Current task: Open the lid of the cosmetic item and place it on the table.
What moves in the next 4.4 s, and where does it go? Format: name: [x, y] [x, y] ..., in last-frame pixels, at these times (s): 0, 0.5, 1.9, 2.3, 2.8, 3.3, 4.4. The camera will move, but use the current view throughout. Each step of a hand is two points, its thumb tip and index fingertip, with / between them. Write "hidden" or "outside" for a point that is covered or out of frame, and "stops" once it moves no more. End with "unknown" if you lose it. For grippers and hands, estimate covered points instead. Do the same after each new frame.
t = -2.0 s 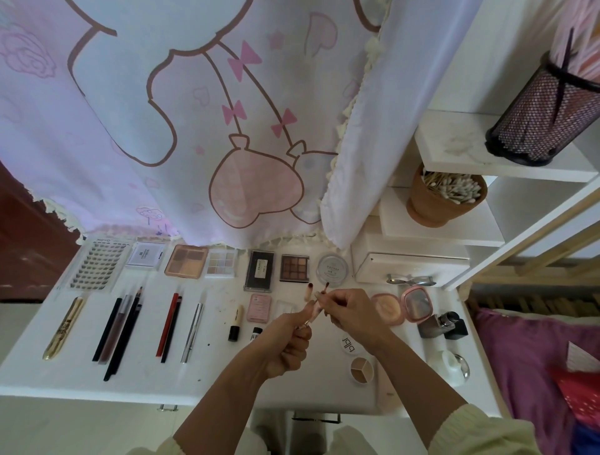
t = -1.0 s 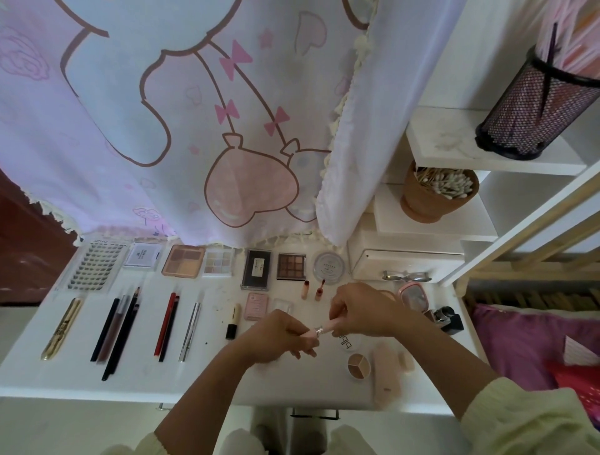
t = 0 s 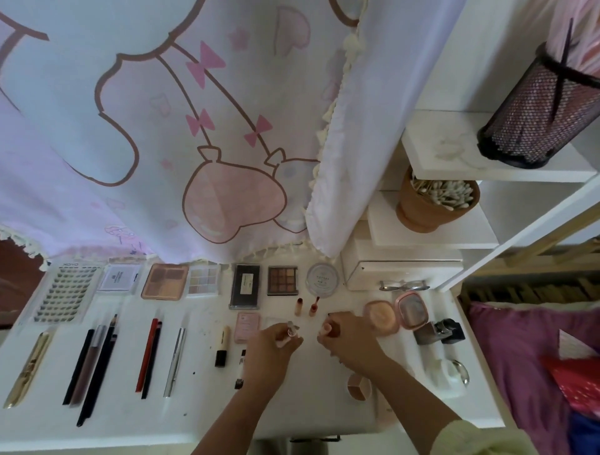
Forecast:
pink lipstick cap: [326, 328] [318, 327] stops
white lip gloss tube with black base: hidden hidden [267, 369] [266, 368] [275, 379] [290, 371] [285, 348]
black-and-white lip gloss cap with wand: hidden hidden [269, 351] [268, 352] [280, 360] [300, 356] [300, 340]
left hand: [301, 335]/[298, 326] [302, 328]/[298, 316] [260, 346]/[256, 331] [266, 370]/[259, 346] [283, 375]/[270, 368] [296, 372]/[287, 364] [279, 331]/[284, 350]
right hand: [321, 334]/[327, 338] [313, 322]/[314, 320] [303, 346]/[307, 345] [266, 357]/[276, 367] [275, 364]/[286, 367] [296, 345]/[299, 357] [300, 335]/[296, 328]

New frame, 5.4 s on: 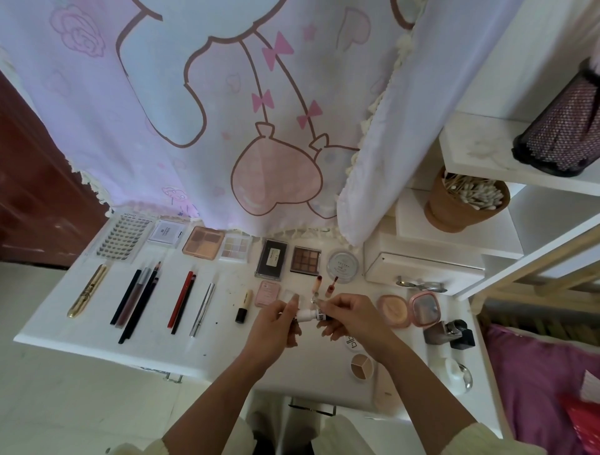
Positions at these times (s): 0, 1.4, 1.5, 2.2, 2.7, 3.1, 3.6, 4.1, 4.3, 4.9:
white lip gloss tube with black base: [305, 315] [301, 321] [301, 322] [301, 316] [295, 306] [307, 317] [310, 314] [308, 318] [308, 317] hidden
black-and-white lip gloss cap with wand: [322, 314] [332, 318] [334, 317] [336, 314] [343, 317] [333, 322] [331, 320] [328, 323] [328, 322] hidden
left hand: [296, 297]/[301, 315] [303, 320]/[307, 315] [302, 320]/[307, 314] [297, 316]/[306, 312] [304, 311]/[308, 313] [316, 320]/[311, 309] [317, 315]/[314, 304] [314, 317]/[311, 309] [313, 317]/[310, 305] [271, 323]/[267, 322]
right hand: [318, 302]/[318, 311] [328, 330]/[325, 317] [331, 330]/[327, 315] [331, 327]/[328, 311] [335, 326]/[340, 317] [326, 326]/[330, 320] [328, 319]/[332, 316] [324, 321]/[330, 320] [323, 322]/[330, 314] [306, 317]/[309, 319]

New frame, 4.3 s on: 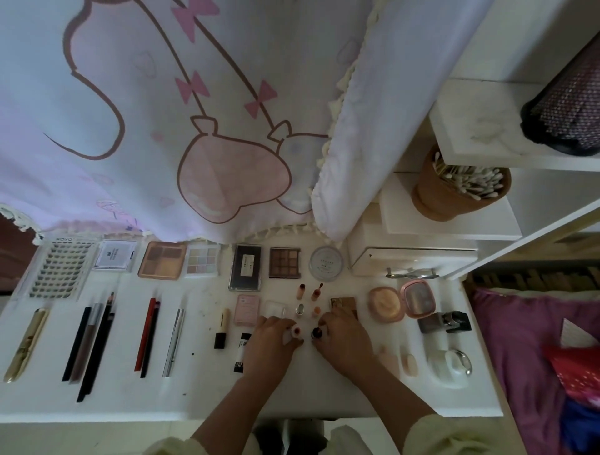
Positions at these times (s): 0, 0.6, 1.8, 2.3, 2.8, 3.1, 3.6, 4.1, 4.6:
frosted pink lip gloss tube: hidden [257, 361] [252, 386] [263, 392] [255, 374] [242, 374] [239, 392] [249, 375] [251, 370]
frosted pink lip gloss cap with wand: hidden [258, 348] [260, 362] [277, 374] [274, 384] [233, 350] [244, 369] [266, 359] [269, 359]
left hand: [301, 331]/[296, 316] [254, 355]/[249, 351] [246, 382]/[258, 394] [261, 405]/[269, 399] [245, 358]/[254, 351] [228, 343]/[253, 344] [225, 339]/[270, 346] [248, 346]/[262, 383] [246, 341]/[259, 382]
right hand: [313, 333]/[319, 321] [293, 341]/[297, 341] [253, 366]/[267, 384] [278, 360]/[282, 376] [269, 382]/[268, 392] [268, 365]/[274, 385] [246, 361]/[246, 371] [261, 339]/[267, 362] [265, 338]/[266, 356]

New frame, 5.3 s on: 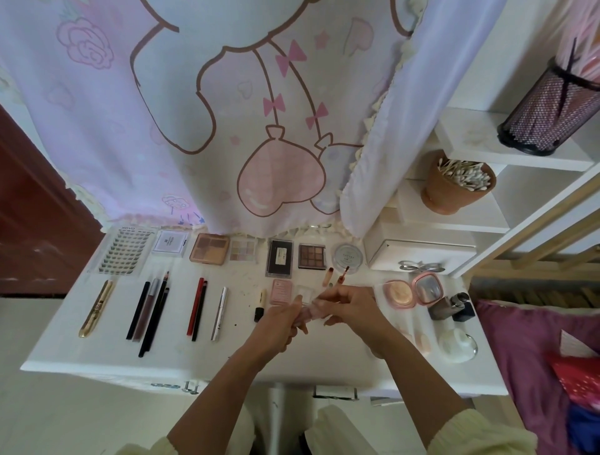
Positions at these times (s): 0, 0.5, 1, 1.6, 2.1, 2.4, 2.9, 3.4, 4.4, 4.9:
frosted pink lip gloss tube: [303, 315] [301, 313] [303, 312] [302, 315] [302, 316] [303, 316] [302, 312] [299, 310] [316, 316] [324, 334]
frosted pink lip gloss cap with wand: [318, 310] [317, 307] [319, 306] [317, 311] [319, 312] [320, 310] [320, 307] [327, 302] [371, 320] [367, 335]
left hand: [298, 296]/[306, 327] [297, 296]/[305, 326] [299, 296]/[307, 325] [299, 297]/[306, 330] [297, 297]/[305, 330] [299, 296]/[306, 330] [298, 295]/[305, 324] [295, 293]/[305, 320] [326, 322]/[324, 321] [337, 341]/[331, 331]
right hand: [316, 300]/[315, 300] [313, 302]/[314, 298] [314, 290]/[316, 307] [314, 300]/[316, 309] [315, 309]/[316, 306] [315, 294]/[320, 315] [316, 288]/[320, 311] [321, 286]/[327, 308] [371, 323]/[360, 319] [359, 339]/[364, 332]

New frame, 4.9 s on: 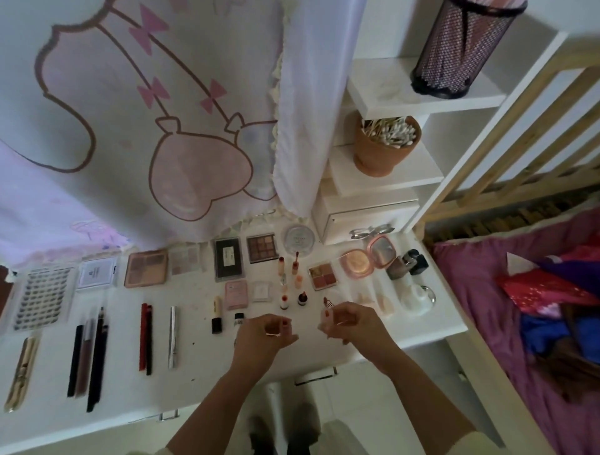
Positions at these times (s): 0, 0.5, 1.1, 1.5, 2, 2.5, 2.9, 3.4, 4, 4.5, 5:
frosted pink lip gloss cap with wand: [327, 319] [312, 315] stops
white lip gloss tube with black base: [237, 332] [237, 332] [237, 332] [237, 332] [237, 332] [237, 332] [233, 337] [228, 321] [244, 317] [255, 333] [262, 348]
black-and-white lip gloss cap with wand: [239, 318] [239, 318] [239, 318] [239, 318] [239, 318] [239, 318] [236, 319] [237, 308] [258, 309] [268, 326] [275, 343]
left hand: [300, 333]/[292, 324] [295, 324]/[286, 315] [297, 322]/[287, 314] [299, 325]/[291, 315] [268, 336]/[264, 308] [242, 344]/[230, 346] [231, 348]/[232, 341] [218, 331]/[226, 327] [233, 307]/[248, 325] [255, 320]/[265, 338] [259, 330]/[273, 357]
right hand: [319, 327]/[324, 316] [305, 317]/[310, 308] [304, 316]/[301, 311] [306, 318]/[304, 300] [308, 316]/[316, 292] [231, 317]/[244, 317] [229, 325]/[239, 329] [232, 300]/[236, 311] [247, 294]/[255, 312] [265, 320]/[268, 327] [267, 334]/[276, 344]

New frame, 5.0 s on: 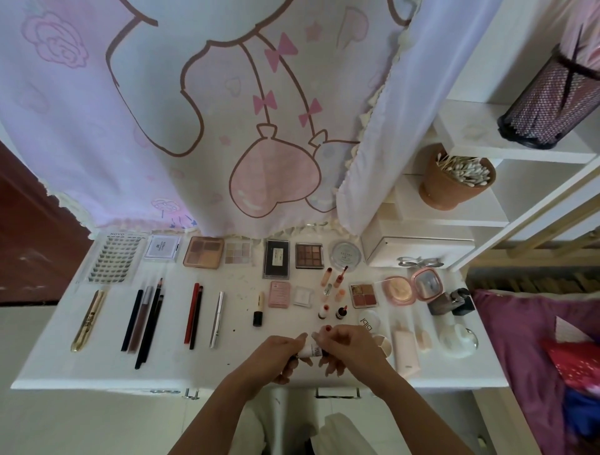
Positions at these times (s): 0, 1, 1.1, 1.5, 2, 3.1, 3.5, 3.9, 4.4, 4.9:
white lip gloss tube with black base: [304, 349] [305, 351] [305, 350] [306, 345] [308, 340] [316, 342] [300, 344] [268, 337] [277, 340] [282, 347]
black-and-white lip gloss cap with wand: [317, 347] [321, 352] [322, 350] [325, 345] [333, 336] [344, 332] [337, 335] [301, 340] [295, 341] [300, 345]
left hand: [304, 331]/[312, 360] [304, 334]/[308, 353] [304, 333]/[308, 351] [305, 327]/[310, 347] [310, 324]/[313, 339] [325, 354]/[318, 339] [311, 349]/[302, 339] [277, 335]/[270, 323] [280, 339]/[278, 331] [282, 341]/[282, 335]
right hand: [313, 336]/[318, 349] [318, 354]/[322, 341] [319, 354]/[323, 340] [327, 335]/[326, 333] [331, 329]/[332, 340] [345, 336]/[338, 330] [334, 344]/[332, 332] [293, 346]/[299, 338] [290, 343]/[292, 338] [297, 347]/[299, 343]

